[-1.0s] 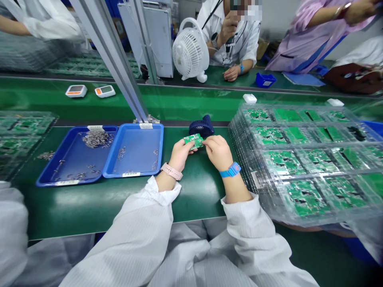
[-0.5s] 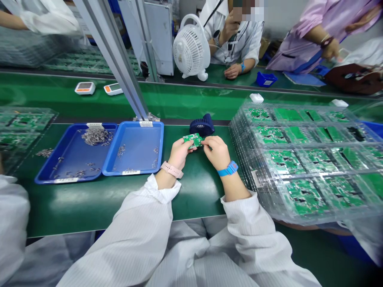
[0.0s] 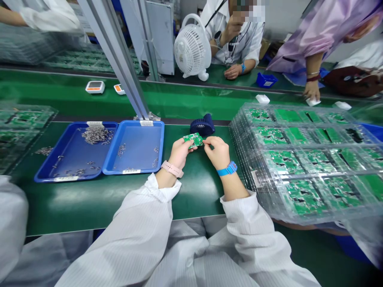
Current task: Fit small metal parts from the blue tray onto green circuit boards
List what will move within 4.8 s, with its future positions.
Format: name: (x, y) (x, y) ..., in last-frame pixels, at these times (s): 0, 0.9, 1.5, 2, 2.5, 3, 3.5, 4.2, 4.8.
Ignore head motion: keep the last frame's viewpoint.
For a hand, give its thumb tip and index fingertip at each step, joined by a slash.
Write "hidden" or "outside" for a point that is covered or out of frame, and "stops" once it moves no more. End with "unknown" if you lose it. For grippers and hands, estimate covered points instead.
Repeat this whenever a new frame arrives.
green circuit board: (193, 140) (195, 137) (214, 149) outside hidden hidden hidden hidden hidden
green circuit board: (297, 136) (297, 136) (297, 136) (297, 136) (297, 136) (297, 136) (297, 136) (296, 131) (348, 126)
left hand: (194, 140)/(194, 139) (196, 138)/(195, 136) (201, 139)/(205, 136) stops
right hand: (207, 143)/(202, 143) (207, 139)/(206, 136) (228, 150)/(224, 149) outside (337, 130)/(339, 131) (318, 137)/(325, 128) (327, 134)/(329, 118) (313, 137)/(323, 117) outside

